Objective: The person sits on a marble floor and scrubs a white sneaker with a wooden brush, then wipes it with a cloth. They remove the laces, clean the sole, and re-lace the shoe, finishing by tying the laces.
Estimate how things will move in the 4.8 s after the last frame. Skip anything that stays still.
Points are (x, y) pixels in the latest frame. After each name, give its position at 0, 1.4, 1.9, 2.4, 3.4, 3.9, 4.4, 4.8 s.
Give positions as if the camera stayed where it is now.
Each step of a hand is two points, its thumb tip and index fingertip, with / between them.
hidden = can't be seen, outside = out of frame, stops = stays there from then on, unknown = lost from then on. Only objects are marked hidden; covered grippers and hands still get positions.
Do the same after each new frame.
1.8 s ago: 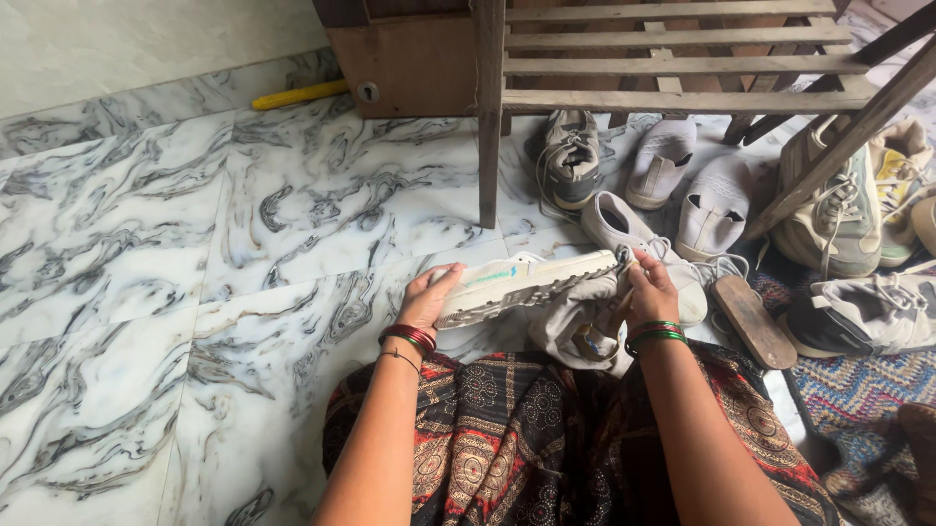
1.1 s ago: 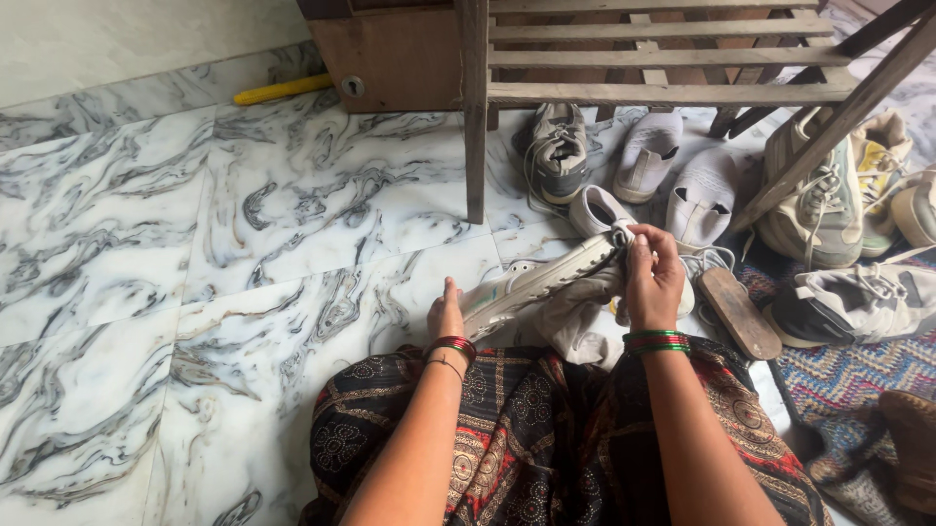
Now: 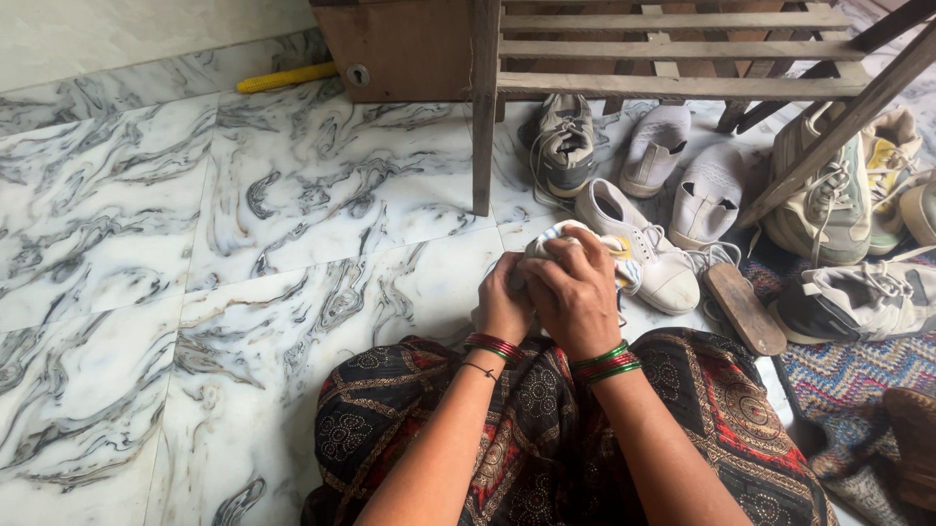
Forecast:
white canvas sneaker: (535, 263) (544, 264) (551, 249) (544, 244) (530, 262) (527, 264) stops
white cloth with yellow print: (603, 259) (568, 315) (584, 282) (565, 298) (543, 317) (543, 325) stops
left hand: (532, 274)/(529, 262) (544, 281)/(535, 274) (556, 265)/(543, 231) (565, 235)/(553, 215) (535, 236)/(530, 216) (532, 235)/(530, 216) (533, 234)/(532, 216) (523, 233)/(523, 215)
right hand: (530, 276)/(526, 263) (596, 246)/(587, 240) (598, 230)/(613, 201) (576, 236)/(573, 217) (558, 272)/(556, 258) (555, 279)/(556, 263) stops

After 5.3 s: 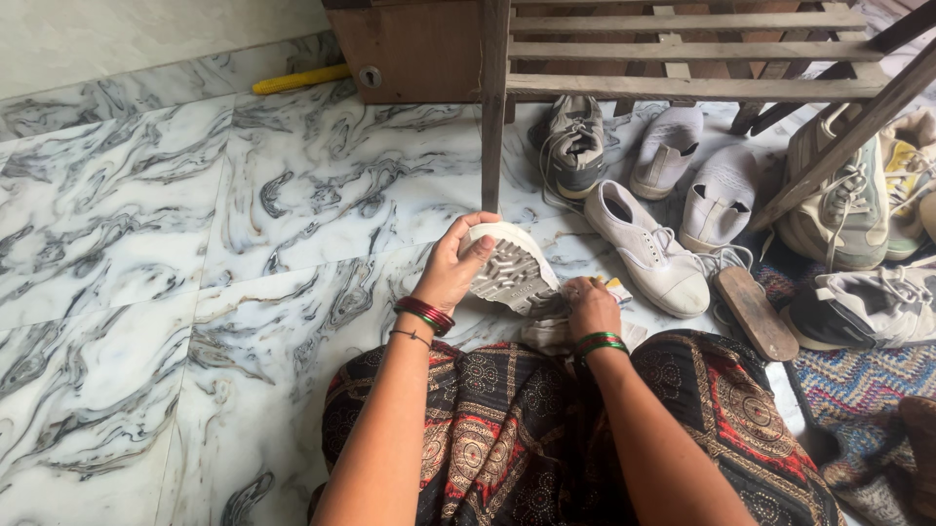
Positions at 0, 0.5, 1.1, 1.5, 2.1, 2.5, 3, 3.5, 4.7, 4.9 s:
white canvas sneaker: (512, 272) (508, 276) (497, 280) (495, 281) (484, 291) (513, 243) (529, 251) (552, 258) (547, 269) (545, 270)
white cloth with yellow print: (562, 324) (567, 326) (576, 327) (580, 327) (584, 326) (587, 328) (566, 340) (575, 338) (580, 329) (580, 329)
left hand: (492, 238)/(498, 223) (507, 246)/(485, 231) (483, 252)/(452, 242) (472, 254)/(446, 244) (442, 262)/(421, 259) (427, 242)/(434, 246) (513, 254)/(483, 251) (554, 304)/(527, 274) (530, 331)/(515, 312) (531, 333)/(517, 312)
right hand: (572, 290)/(570, 283) (567, 293)/(563, 283) (562, 296)/(559, 284) (568, 299)/(563, 288) (572, 305)/(561, 291) (548, 313)/(548, 309) (563, 295)/(561, 290) (578, 287)/(576, 283) (686, 277)/(676, 266) (683, 279)/(681, 265)

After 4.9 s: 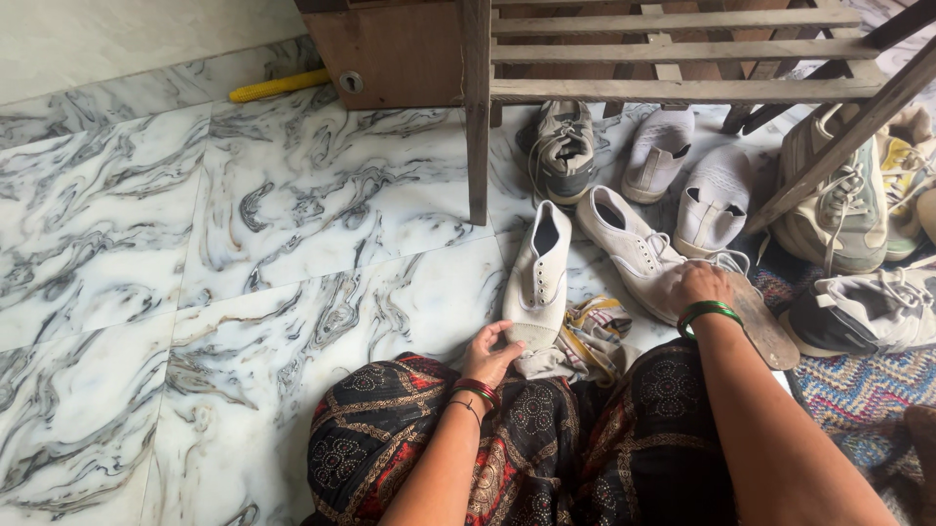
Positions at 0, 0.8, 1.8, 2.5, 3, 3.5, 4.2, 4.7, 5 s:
white shoelace: (658, 247) (619, 275) (559, 300) (582, 303) (563, 310) (568, 297) (612, 286) stops
left hand: (523, 343)/(509, 321) (539, 343)/(522, 312) (543, 343)/(544, 331) (504, 324)/(508, 320) (520, 327)/(519, 313) (519, 294)/(524, 283) (530, 293)/(544, 258) (534, 298)/(548, 268) (531, 294)/(541, 273)
right hand: (677, 285)/(674, 270) (577, 275)/(564, 264) (576, 270)/(547, 269) (618, 273)/(612, 268) (547, 314)/(539, 283) (555, 301)/(554, 300) (566, 288)/(567, 293) stops

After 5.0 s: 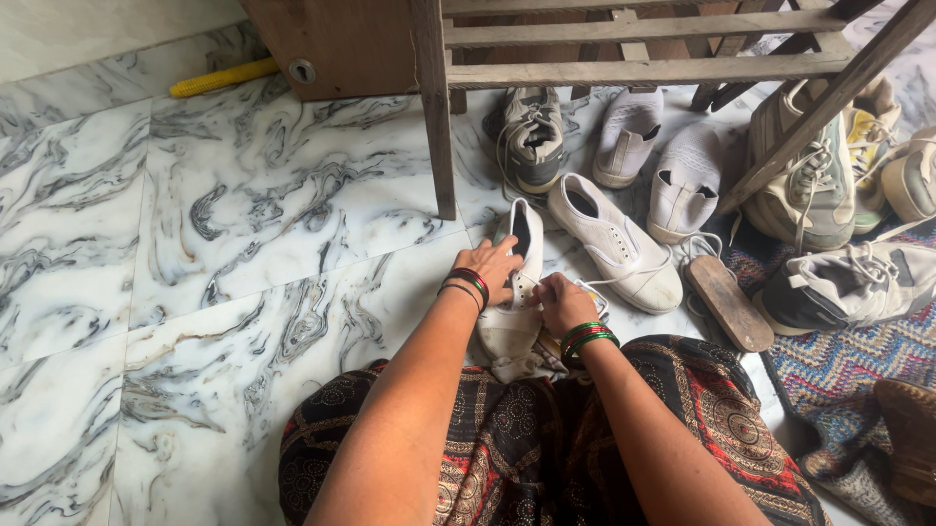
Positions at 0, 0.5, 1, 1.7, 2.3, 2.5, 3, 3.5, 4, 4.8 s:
white canvas sneaker: (519, 281) (516, 279) (496, 280) (485, 279) (494, 276) (494, 274) (485, 279) (490, 279) (497, 283) (501, 297)
white shoelace: (592, 283) (591, 282) (586, 284) (573, 288) stops
left hand: (504, 293)/(514, 270) (504, 290)/(500, 263) (489, 300)/(475, 281) (488, 304)/(471, 287) (496, 302)/(477, 282) (497, 301)/(479, 282) (487, 306)/(470, 289) (491, 306)/(473, 286) (497, 303)/(479, 283) (503, 334)/(492, 323)
right hand: (540, 286)/(541, 292) (537, 287)/(538, 292) (522, 299)/(519, 292) (503, 308)/(499, 299) (511, 304)/(509, 299) (509, 302)/(516, 296) (510, 309)/(511, 305) (509, 310)/(507, 305) (509, 310)/(507, 306) (532, 303)/(524, 297)

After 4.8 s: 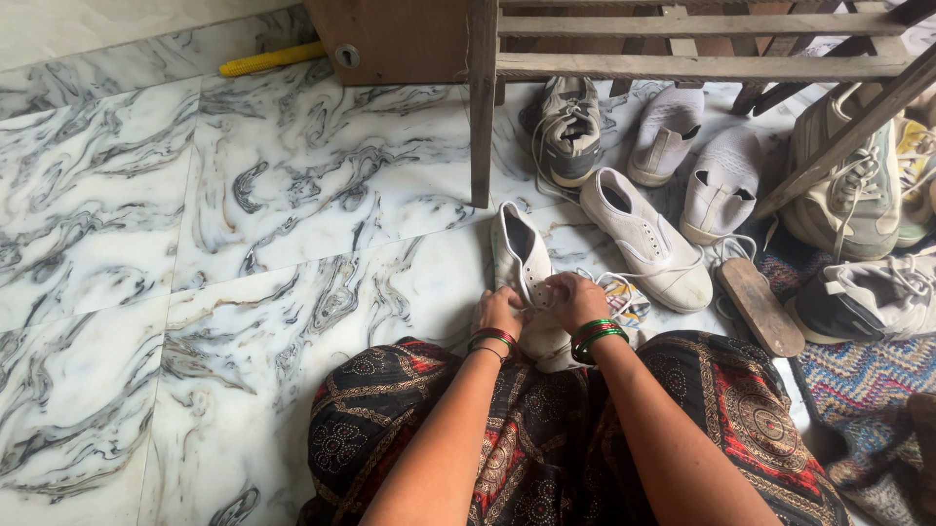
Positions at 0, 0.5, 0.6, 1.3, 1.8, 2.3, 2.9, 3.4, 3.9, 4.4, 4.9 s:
white shoelace: (600, 279) (586, 286) (564, 298) (502, 301) (494, 305) (509, 311) (511, 314) (528, 307) (553, 326) (541, 303) (538, 299)
left hand: (527, 317)/(517, 306) (511, 307)/(503, 305) (499, 303)/(492, 303) (379, 285)/(379, 288) (334, 307)/(338, 304) (427, 274)/(422, 275) (468, 297)/(452, 281) (451, 289)/(454, 281) (459, 296)/(456, 281) (536, 288)/(533, 264) (532, 277)/(536, 277)
right hand: (558, 288)/(550, 283) (563, 286)/(551, 281) (564, 286)/(552, 282) (562, 289)/(550, 284) (558, 295)/(547, 284) (550, 306)/(548, 297) (558, 292)/(560, 285) (550, 260)/(542, 259) (609, 232)/(584, 220) (556, 267)/(537, 258) (555, 276)/(546, 269)

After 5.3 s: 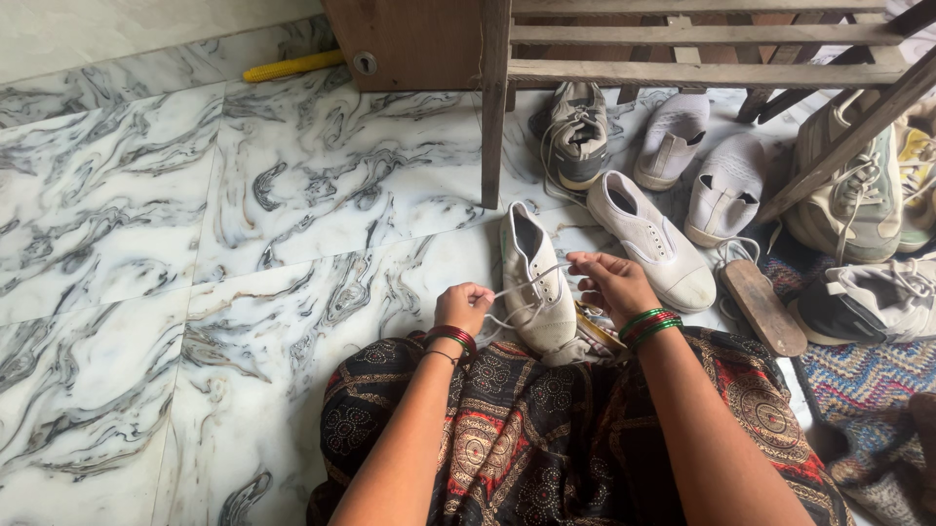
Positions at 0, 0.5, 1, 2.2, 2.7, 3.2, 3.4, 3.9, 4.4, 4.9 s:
white shoelace: (526, 297) (543, 285) (544, 295) (532, 290) (524, 290) (528, 292) (533, 293) (470, 291) stops
left hand: (493, 292)/(491, 293) (542, 280)/(541, 280) (540, 280)/(527, 259) (532, 292)/(532, 285) (520, 292)/(523, 288) (525, 295)/(526, 290) (523, 293)/(531, 288) (526, 293)/(537, 288) (520, 292)/(524, 292) (522, 288)/(528, 287)
right hand: (582, 262)/(572, 260) (572, 264)/(559, 268) (561, 295)/(557, 290) (549, 286)/(538, 267) (543, 283)/(526, 260) (550, 275)/(555, 260) (553, 274)/(562, 262) stops

